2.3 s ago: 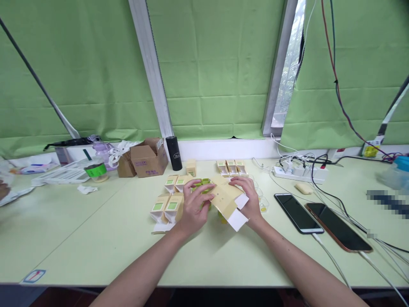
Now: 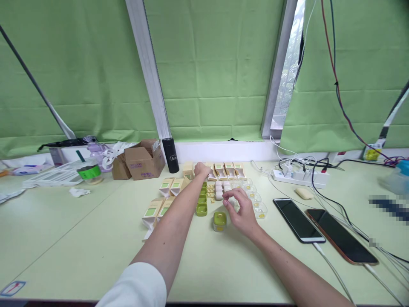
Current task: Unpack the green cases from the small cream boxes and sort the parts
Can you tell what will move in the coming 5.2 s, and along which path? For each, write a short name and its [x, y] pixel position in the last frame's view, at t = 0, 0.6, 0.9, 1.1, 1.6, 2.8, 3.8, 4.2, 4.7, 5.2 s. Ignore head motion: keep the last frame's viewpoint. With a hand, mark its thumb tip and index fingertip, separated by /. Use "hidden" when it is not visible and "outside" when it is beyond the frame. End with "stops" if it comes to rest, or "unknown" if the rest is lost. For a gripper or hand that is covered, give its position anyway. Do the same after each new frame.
green case lid: [220, 218] [220, 218] [220, 218] [222, 221] [218, 207] [218, 195] [215, 199] [216, 202] [210, 196] [198, 190]
clear plastic case base: [220, 226] [220, 226] [220, 226] [221, 229] [220, 213] [218, 201] [218, 202] [218, 205] [221, 202] [231, 204]
left hand: [209, 172]/[206, 171] [208, 167]/[206, 167] [218, 184]/[220, 180] [223, 218]/[226, 205] [220, 216]/[219, 203] [210, 199]/[213, 189] [211, 196]/[211, 194] [210, 198]/[210, 202] [203, 194]/[202, 195] [194, 186]/[195, 191]
right hand: [226, 201]/[223, 199] [231, 196]/[228, 195] [236, 194]/[234, 193] [235, 196]/[233, 198] [226, 198]/[225, 199] [224, 201]/[225, 199] [217, 208]/[223, 193] [215, 212]/[218, 195] [218, 212]/[220, 193] [227, 204]/[224, 199]

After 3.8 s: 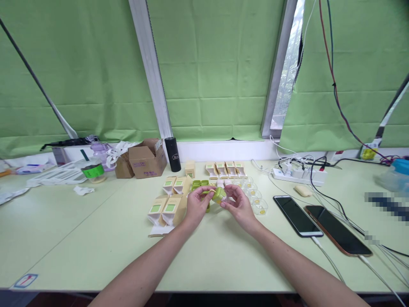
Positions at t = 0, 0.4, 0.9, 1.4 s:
green case lid: [219, 195] [219, 197] [214, 192] [201, 186]
clear plastic case base: [221, 198] [221, 201] [224, 198] [233, 199]
left hand: [215, 191]/[214, 191] [214, 194]/[213, 197] [208, 190]/[207, 191] [198, 183]/[198, 188]
right hand: [220, 203]/[226, 189] [219, 207]/[221, 191] [221, 207]/[223, 189] [230, 199]/[227, 194]

